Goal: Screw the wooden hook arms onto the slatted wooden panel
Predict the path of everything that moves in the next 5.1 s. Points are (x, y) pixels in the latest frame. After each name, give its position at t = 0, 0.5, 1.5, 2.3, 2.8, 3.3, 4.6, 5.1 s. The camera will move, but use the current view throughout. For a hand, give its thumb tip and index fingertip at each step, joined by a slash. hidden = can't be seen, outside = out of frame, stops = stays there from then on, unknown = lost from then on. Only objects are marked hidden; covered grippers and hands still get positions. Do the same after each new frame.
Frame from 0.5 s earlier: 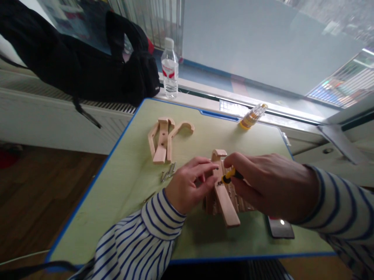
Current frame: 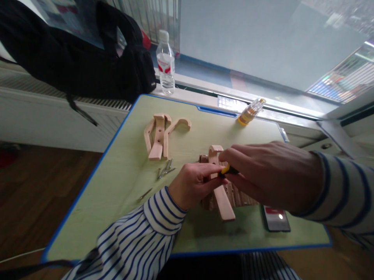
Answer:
yellow and black screwdriver: (227, 170) (227, 170) (229, 168) (231, 170) (232, 170) (234, 170) (230, 169) (234, 167)
left hand: (225, 181)/(228, 170) (226, 180)/(230, 177) (223, 178)/(226, 168) (225, 180)/(231, 168) (223, 179)/(226, 170) (227, 180)/(229, 174) (230, 181)/(224, 181) (227, 180)/(228, 182)
right hand: (230, 175)/(233, 173) (229, 173)/(232, 174) (234, 172)/(234, 170) (233, 171)/(237, 172) (240, 175)/(239, 172) (239, 175)/(241, 177) (231, 174)/(227, 170) (231, 173)/(237, 175)

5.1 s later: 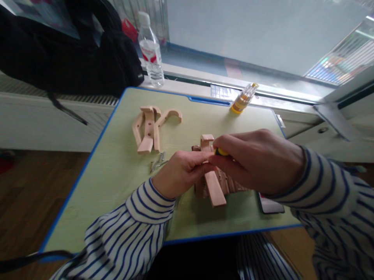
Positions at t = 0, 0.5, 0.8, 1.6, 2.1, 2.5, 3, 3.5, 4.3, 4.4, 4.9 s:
yellow and black screwdriver: (220, 152) (221, 148) (217, 152) (222, 154) (221, 152) (222, 150) (231, 139) (219, 134) (216, 136) (217, 136) (217, 133)
left hand: (216, 166)/(218, 170) (215, 165)/(214, 160) (215, 165)/(216, 160) (215, 168)/(222, 167) (216, 166)/(216, 172) (215, 167)/(219, 168) (211, 145)/(212, 133) (197, 136)/(196, 133) (200, 138)/(199, 136) (200, 138)/(199, 135) (211, 145)/(213, 132)
right hand: (216, 158)/(224, 161) (216, 156)/(219, 150) (223, 157)/(216, 154) (217, 158)/(226, 161) (215, 154)/(226, 159) (211, 154)/(224, 157) (231, 133)/(236, 135) (217, 132)/(223, 135) (213, 134)/(218, 135) (213, 135)/(218, 136) (211, 135)/(215, 137)

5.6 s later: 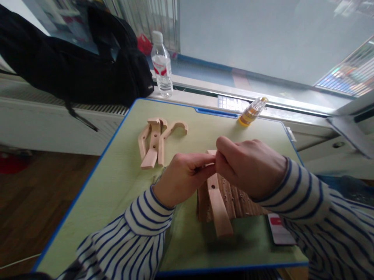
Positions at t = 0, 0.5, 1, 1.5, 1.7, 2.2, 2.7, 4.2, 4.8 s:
yellow and black screwdriver: (225, 157) (225, 157) hidden hidden hidden hidden hidden (256, 166) (245, 167)
brown slatted panel: (235, 197) (235, 197) (235, 197) (235, 197) (235, 197) (235, 197) (235, 197) (242, 194) (237, 197)
left hand: (216, 167)/(223, 164) (217, 169)/(218, 167) (217, 168)/(221, 169) (218, 171)/(217, 171) (218, 168)/(216, 167) (217, 167)/(217, 166) (218, 169)/(215, 176) (209, 223)/(203, 185) (230, 250)/(199, 185)
right hand: (218, 157)/(221, 158) (216, 160)/(221, 156) (216, 159)/(216, 156) (216, 160)/(218, 157) (213, 160)/(217, 154) (216, 161)/(217, 158) (217, 163)/(222, 162) (274, 172)/(267, 168) (259, 174)/(254, 170)

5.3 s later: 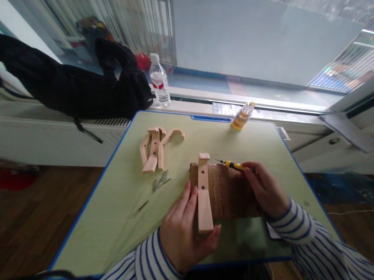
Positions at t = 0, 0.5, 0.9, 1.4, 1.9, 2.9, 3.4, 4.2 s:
yellow and black screwdriver: (233, 165) (233, 165) (234, 166) (235, 167) (266, 186) (245, 174) (249, 182) hidden
brown slatted panel: (226, 191) (225, 191) (226, 191) (222, 189) (220, 184) (212, 174) stops
wooden hook arm: (204, 191) (204, 191) (204, 191) (197, 188) (197, 184) (188, 172) stops
left hand: (214, 225)/(198, 190) (212, 224)/(199, 189) (216, 226)/(197, 187) (205, 218)/(193, 184) (200, 211)/(189, 184) (189, 204)/(177, 175) (144, 192)/(133, 178) (142, 175)/(145, 164)
right hand: (245, 171)/(242, 168) (245, 171)/(242, 168) (245, 172)/(242, 168) (243, 177)/(241, 169) (274, 201)/(272, 190) (247, 187)/(252, 189) (247, 188)/(242, 176) (164, 138)/(163, 135)

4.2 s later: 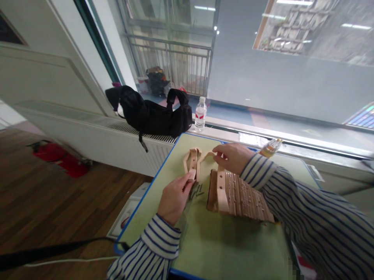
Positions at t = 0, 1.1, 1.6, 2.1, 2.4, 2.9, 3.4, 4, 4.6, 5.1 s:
wooden hook arm: (193, 165) (237, 180) (242, 190) (234, 189) (233, 189) (233, 192) stops
left hand: (193, 182)/(193, 174) (238, 225)/(250, 207) (231, 219)/(219, 191) (225, 211)/(219, 187) (233, 214)/(221, 185) (225, 209)/(221, 187) (225, 209)/(222, 186) (224, 207)/(223, 186) stops
right hand: (216, 157)/(213, 155) (242, 151)/(236, 145) (250, 166)/(244, 161) (237, 165)/(233, 162) (236, 164)/(231, 163) stops

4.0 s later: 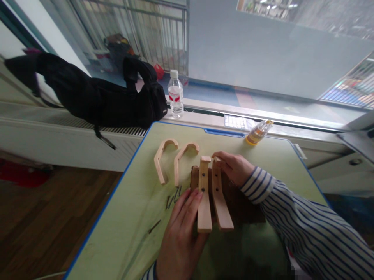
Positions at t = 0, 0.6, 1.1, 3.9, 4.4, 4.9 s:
wooden hook arm: (203, 192) (204, 192) (204, 192) hidden hidden (205, 181)
wooden hook arm: (218, 192) (218, 192) (218, 193) (217, 183) stops

